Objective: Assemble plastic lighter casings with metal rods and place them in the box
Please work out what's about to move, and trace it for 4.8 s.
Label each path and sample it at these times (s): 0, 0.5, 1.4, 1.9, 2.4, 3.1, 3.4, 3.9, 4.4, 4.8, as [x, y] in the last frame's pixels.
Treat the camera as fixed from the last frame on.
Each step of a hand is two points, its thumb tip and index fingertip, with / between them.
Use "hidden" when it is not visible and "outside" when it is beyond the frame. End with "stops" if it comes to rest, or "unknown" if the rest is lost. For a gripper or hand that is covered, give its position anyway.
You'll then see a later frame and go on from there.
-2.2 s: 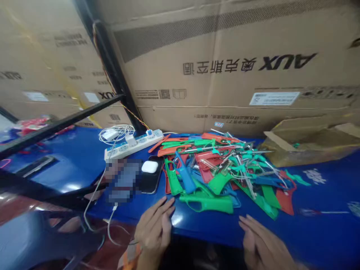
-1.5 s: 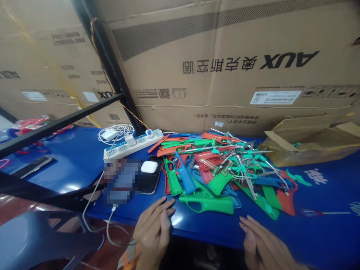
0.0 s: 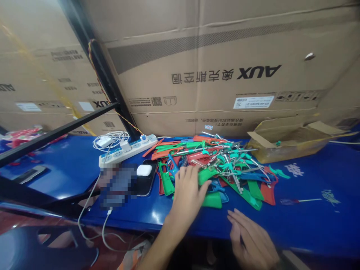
green lighter casing half: [209, 200] [201, 198] [203, 230] [225, 211] [223, 209] [230, 195] [225, 196] [212, 197] stops
green lighter casing half: [192, 189] [192, 189] [192, 189] [202, 194] [199, 193] [195, 181] [192, 185] [200, 218] [233, 219] [227, 222]
green casing with clear gas tank: [207, 175] [207, 175] [207, 175] [207, 175] [207, 175] [207, 175] [210, 180] [219, 188] stops
blue lighter casing half: [174, 167] [174, 167] [174, 167] [161, 167] [158, 168] stops
left hand: [208, 180]/[202, 165] [197, 201]/[196, 190] [216, 245]/[214, 218] [193, 194]/[200, 185] [192, 196]/[193, 184] [195, 182]/[199, 168] [189, 172]/[191, 159] [207, 232]/[196, 213] [221, 221]/[218, 184] [233, 175]/[242, 176]
right hand: [234, 219]/[228, 217] [236, 219]/[228, 218] [229, 233]/[225, 218] [256, 224]/[248, 212] [247, 217]/[245, 202] [203, 209]/[206, 187] [203, 204]/[205, 183] [236, 213]/[225, 204] [243, 224]/[237, 207] [235, 226]/[228, 212]

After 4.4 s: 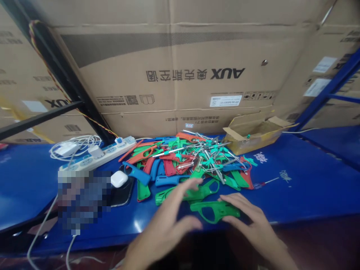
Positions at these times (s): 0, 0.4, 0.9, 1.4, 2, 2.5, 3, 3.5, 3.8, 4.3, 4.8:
metal rod with teal collar and wires: hidden hidden hidden hidden [201, 141] [168, 96] [165, 112] [165, 133] [165, 135] [144, 128] [156, 134]
left hand: [203, 216]/[198, 179] [212, 169]/[220, 169] [209, 156]/[212, 157] [208, 158]/[205, 157] [205, 140]/[206, 142] [177, 98]/[176, 107] [174, 114]/[172, 123] [169, 137]/[170, 137] [171, 139]/[172, 140] [150, 131]/[149, 129] [163, 137]/[162, 134]
right hand: [223, 214]/[218, 199] [217, 218]/[210, 205] [216, 217]/[211, 205] [215, 216]/[211, 205] [214, 217]/[210, 205] [214, 216]/[209, 205] [192, 153]/[190, 142] [182, 146]/[181, 146] [178, 140]/[177, 141] [187, 137]/[183, 137] [181, 146]/[178, 147]

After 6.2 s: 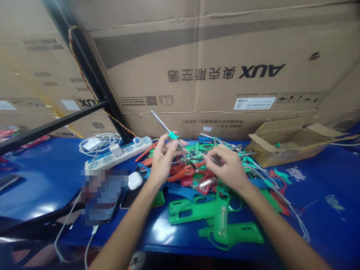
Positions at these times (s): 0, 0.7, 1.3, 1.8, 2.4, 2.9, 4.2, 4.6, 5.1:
metal rod with teal collar and wires: [173, 136] [175, 138] [168, 134] [178, 138] [157, 135] [156, 138] [175, 186] [177, 190] [180, 190]
red lighter casing half: [182, 173] [182, 173] [198, 184] [197, 178] [211, 149] [208, 154] [208, 154] [208, 154] hidden
green casing with clear gas tank: [222, 215] [222, 215] [222, 215] [222, 215] [222, 215] [222, 215] [211, 186] [229, 190] hidden
left hand: [179, 142]/[178, 134] [182, 144]/[181, 137] [176, 140]/[174, 134] [185, 145]/[182, 138] [166, 136]/[162, 135] [165, 138]/[161, 135] [184, 186]/[181, 187] [186, 191]/[183, 191] [189, 193]/[186, 190]
right hand: [205, 156]/[208, 163] [209, 148]/[209, 154] [196, 181]/[195, 177] [196, 175]/[200, 166] [213, 149]/[213, 137] [232, 175]/[230, 170] [205, 195]/[206, 187] [230, 184]/[225, 181] [227, 153]/[220, 147]

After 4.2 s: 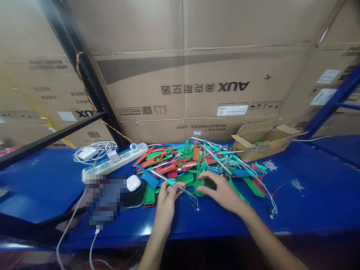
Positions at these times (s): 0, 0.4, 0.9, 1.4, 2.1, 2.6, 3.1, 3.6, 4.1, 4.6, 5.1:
green lighter casing half: [219, 213] [219, 213] [219, 213] [219, 213] [219, 213] [219, 213] [219, 213] [197, 200] [198, 211] [205, 205] [207, 203]
metal rod with teal collar and wires: [171, 182] [173, 185] [176, 185] [171, 186] [162, 195] [171, 171] [165, 168] [165, 193] [160, 191] [163, 193] [166, 194]
green casing with clear gas tank: [201, 178] [215, 180] hidden hidden hidden hidden hidden hidden hidden hidden hidden
left hand: [179, 180]/[176, 184] [180, 184]/[179, 186] [183, 186]/[181, 185] [179, 187]/[179, 190] [167, 197]/[168, 195] [178, 172]/[174, 174] [172, 170]/[170, 173] [169, 196]/[173, 192] [166, 195]/[168, 190] [171, 196]/[171, 195] [173, 196]/[173, 194]
right hand: [197, 187]/[198, 181] [216, 175]/[213, 175] [213, 151]/[208, 148] [219, 139]/[217, 135] [220, 188]/[213, 166] [213, 169]/[206, 154] [217, 172]/[210, 156] [207, 199]/[196, 189] [213, 211]/[205, 209] [220, 203]/[215, 197] [219, 191]/[216, 187]

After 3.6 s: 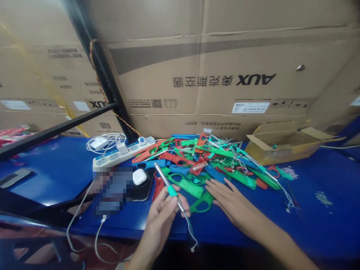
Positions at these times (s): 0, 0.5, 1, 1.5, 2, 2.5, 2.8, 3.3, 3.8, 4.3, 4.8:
green lighter casing half: [205, 201] [205, 213] [213, 209] [216, 206] [214, 206] [214, 206] [214, 206] [214, 206] [211, 208] [208, 206] [210, 205]
metal rod with teal collar and wires: [172, 191] [166, 188] [169, 191] [172, 192] [180, 205] [183, 213] [185, 215] [169, 210] [174, 211] [175, 205] [177, 203]
left hand: [176, 195]/[180, 190] [172, 193]/[174, 187] [178, 195]/[177, 193] [180, 195]/[180, 192] [189, 206]/[186, 200] [180, 217]/[175, 203] [184, 213]/[179, 209] [178, 213]/[160, 195] [185, 215]/[193, 209] [185, 207]/[191, 201] [187, 206]/[194, 198]
right hand: [215, 201]/[203, 189] [221, 216]/[212, 212] [229, 207]/[224, 200] [229, 195]/[226, 190] [198, 208]/[195, 207] [204, 215]/[202, 215] [206, 223]/[206, 224] [195, 211]/[195, 214] [215, 210]/[213, 197] [216, 210]/[215, 207] [217, 209]/[215, 208]

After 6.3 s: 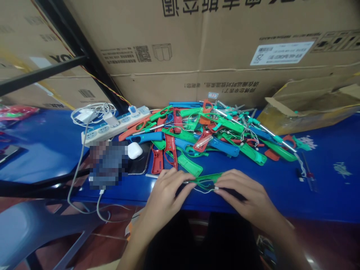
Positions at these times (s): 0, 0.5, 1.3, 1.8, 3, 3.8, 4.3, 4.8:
left hand: [194, 184]/[196, 181] [195, 186]/[196, 186] [194, 176]/[196, 177] [197, 179]/[199, 179] [197, 180]/[199, 178] [187, 181]/[192, 180] [191, 182]/[195, 179] [191, 183]/[195, 177]
right hand: [218, 191]/[215, 191] [218, 190]/[212, 190] [220, 183]/[216, 183] [222, 184]/[219, 185] [223, 185]/[218, 185] [226, 190]/[217, 185] stops

